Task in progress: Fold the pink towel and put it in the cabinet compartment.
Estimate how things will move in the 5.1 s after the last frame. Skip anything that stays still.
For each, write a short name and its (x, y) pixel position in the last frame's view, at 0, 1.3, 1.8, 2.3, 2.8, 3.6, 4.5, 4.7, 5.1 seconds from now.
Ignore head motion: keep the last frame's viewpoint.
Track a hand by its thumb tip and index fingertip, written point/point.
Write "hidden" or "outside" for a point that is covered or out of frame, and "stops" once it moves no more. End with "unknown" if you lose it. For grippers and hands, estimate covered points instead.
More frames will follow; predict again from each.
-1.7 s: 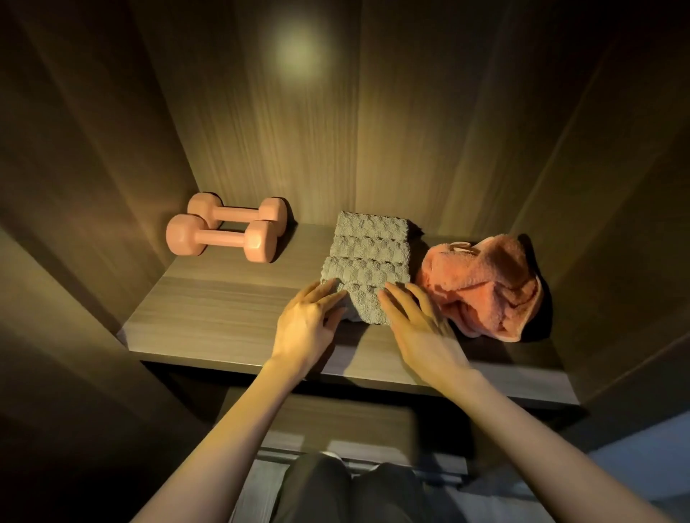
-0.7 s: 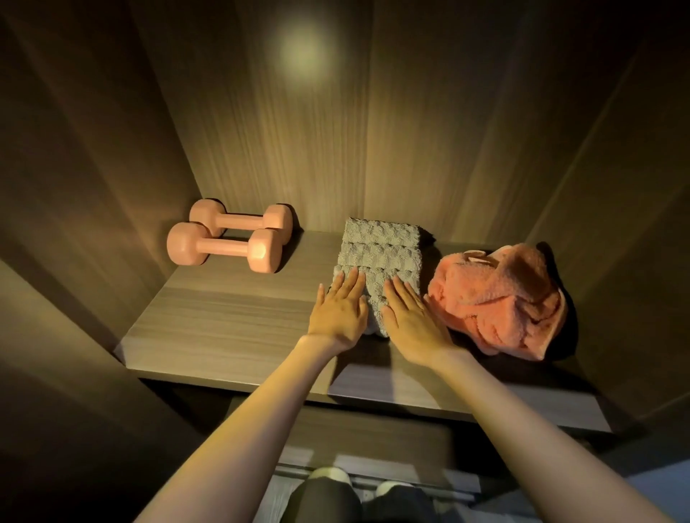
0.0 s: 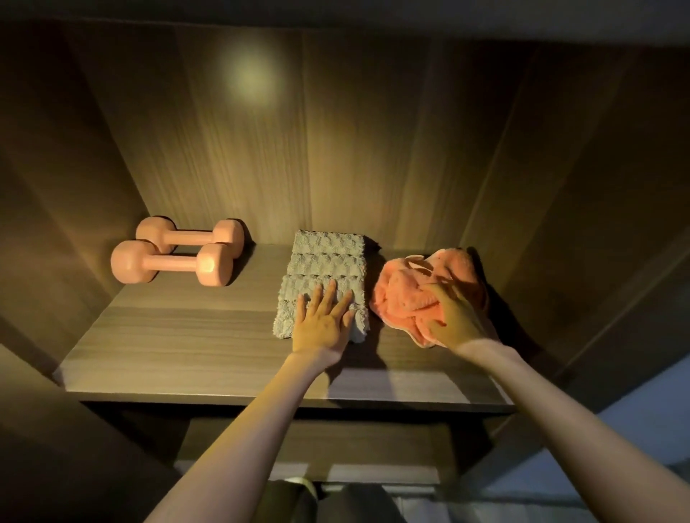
pink towel: (423, 293) (517, 461) outside (346, 498) outside (326, 499) outside (389, 519) outside
left hand: (350, 310)/(350, 287) (458, 402)/(471, 390) (480, 384)/(486, 378) (226, 334)/(232, 309) (366, 396)/(389, 377) (257, 349)/(268, 304) (389, 455)/(348, 396) (358, 410)/(345, 396) (356, 366)/(344, 352)
right hand: (424, 297)/(426, 281) (570, 359)/(606, 306) (445, 507)/(497, 446) (482, 396)/(473, 428) (386, 400)/(379, 391) (429, 351)/(447, 313) (395, 356)/(398, 355) (399, 366)/(400, 359) (418, 342)/(460, 316)

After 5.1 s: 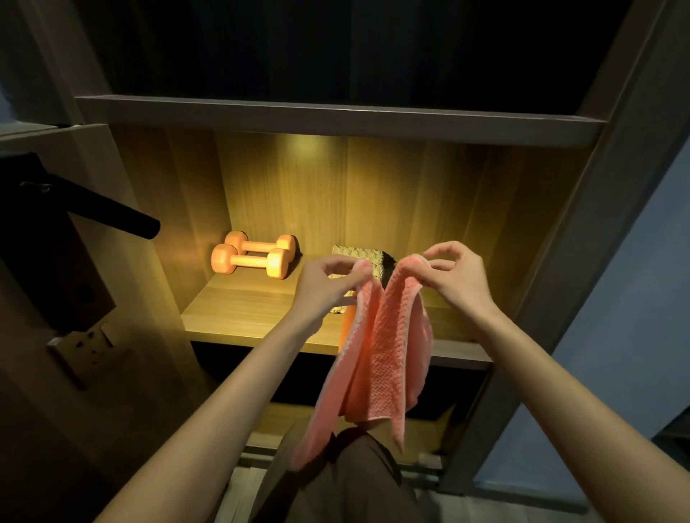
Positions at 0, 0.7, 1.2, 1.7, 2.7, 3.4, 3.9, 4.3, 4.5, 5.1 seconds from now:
pink towel: (377, 350) (384, 357) (386, 359) (432, 341) (455, 330) (381, 326) (376, 338) (367, 345) (354, 349) (369, 343)
left hand: (374, 268)/(369, 266) (391, 272)/(389, 261) (385, 289)/(399, 274) (425, 294)/(418, 261) (370, 324)/(364, 316) (288, 238)/(290, 230) (274, 252)/(268, 255) (255, 235)/(248, 241) (250, 236)/(245, 240) (354, 240)/(354, 247)
right hand: (402, 262)/(424, 255) (395, 263)/(401, 251) (394, 277)/(406, 256) (439, 237)/(443, 214) (527, 212)/(510, 215) (503, 260)/(498, 261) (495, 262)/(483, 258) (468, 246)/(454, 263) (454, 258)/(462, 267) (392, 236)/(393, 245)

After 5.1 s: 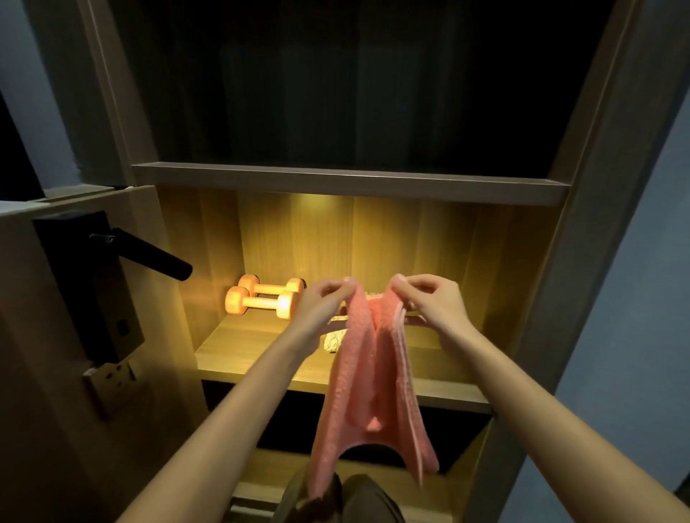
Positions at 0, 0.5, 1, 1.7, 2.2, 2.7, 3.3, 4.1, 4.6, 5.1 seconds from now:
pink towel: (372, 377) (380, 391) (410, 358) (398, 357) (414, 362) (409, 380) (404, 387) (427, 361) (457, 278) (442, 366)
left hand: (358, 282)/(358, 289) (377, 292)/(390, 287) (378, 314)/(354, 299) (391, 279)/(388, 272) (400, 299)/(394, 289) (385, 277)/(391, 280) (397, 282)/(403, 287) (393, 272)/(391, 275) (424, 249)/(426, 248) (415, 400)/(414, 393)
right hand: (392, 279)/(393, 286) (385, 284)/(381, 283) (426, 270)/(418, 264) (459, 273)/(452, 274) (463, 286)/(455, 279) (465, 291)/(455, 293) (452, 332)/(466, 289) (477, 285)/(472, 282) (502, 260)/(497, 260) (483, 412)/(484, 402)

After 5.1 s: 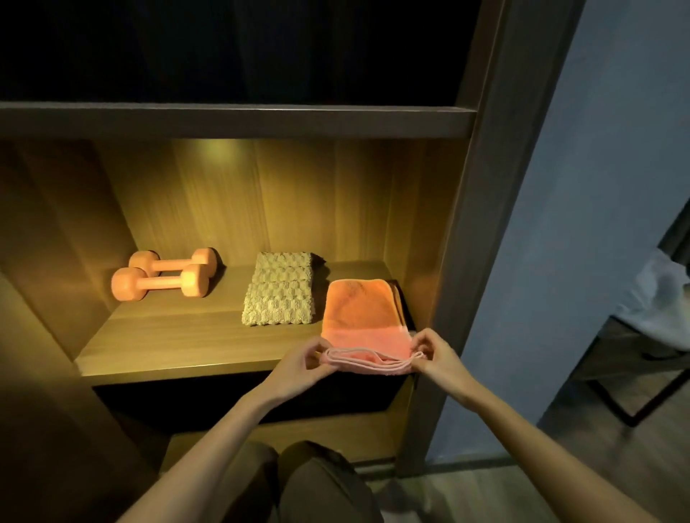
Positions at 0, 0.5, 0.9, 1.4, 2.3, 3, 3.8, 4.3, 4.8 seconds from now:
pink towel: (364, 324) (363, 320) (360, 303) (355, 286) (361, 308) (356, 308) (356, 307) (356, 307) (360, 314)
left hand: (339, 365)/(338, 357) (349, 341)/(343, 338) (334, 325)/(340, 299) (340, 294)/(336, 290) (329, 353)/(338, 331) (322, 323)/(317, 320) (323, 322)/(314, 321) (339, 351)/(341, 328) (333, 343)/(336, 335)
right hand: (407, 361)/(407, 352) (391, 354)/(388, 344) (378, 316)/(380, 316) (374, 296)/(375, 292) (398, 356)/(382, 340) (390, 317)/(393, 332) (386, 335)/(383, 319) (374, 355)/(365, 327) (391, 344)/(385, 331)

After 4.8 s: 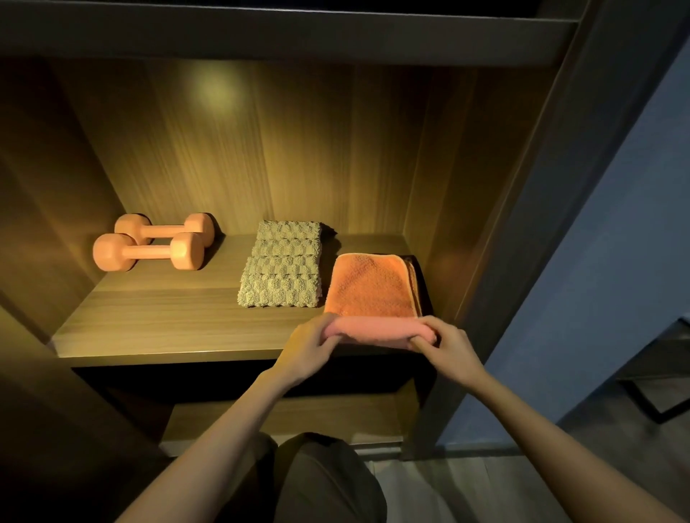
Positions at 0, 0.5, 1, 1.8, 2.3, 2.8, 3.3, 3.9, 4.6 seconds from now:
pink towel: (374, 302) (371, 299) (372, 296) (375, 321) (371, 313) (373, 317) (373, 318) (372, 317) (285, 324)
left hand: (342, 335)/(346, 325) (340, 307)/(331, 308) (349, 325)/(357, 303) (339, 331)/(341, 319) (341, 314)/(345, 292) (355, 337)/(359, 303) (350, 311)/(335, 301) (345, 302)/(330, 305) (256, 305)/(231, 304)
right hand: (410, 340)/(404, 323) (409, 315)/(414, 302) (395, 338)/(378, 306) (405, 334)/(401, 313) (398, 333)/(387, 307) (399, 342)/(382, 308) (399, 312)/(401, 297) (395, 304)/(412, 297) (310, 311)/(333, 295)

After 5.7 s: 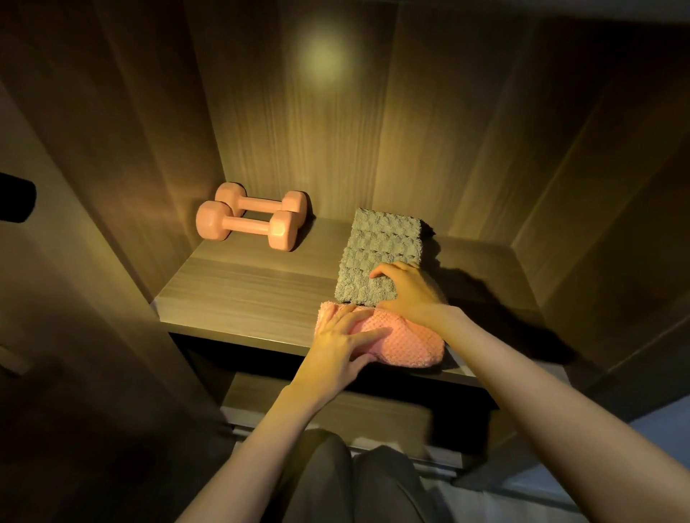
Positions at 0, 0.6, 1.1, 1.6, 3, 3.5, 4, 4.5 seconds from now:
pink towel: (383, 335) (384, 328) (386, 305) stops
rolled gray textured towel: (373, 288) (385, 251) (400, 197) (381, 211) (397, 203) (390, 211) stops
left hand: (377, 352)/(389, 325) (380, 338)/(389, 311) (382, 318)/(390, 293) stops
right hand: (382, 302)/(370, 277) (393, 267)/(388, 242) (419, 213)/(411, 184) (389, 221)/(382, 198) (381, 208)/(388, 187) (384, 208)/(380, 198) (387, 227)/(369, 206) (389, 282)/(379, 256)

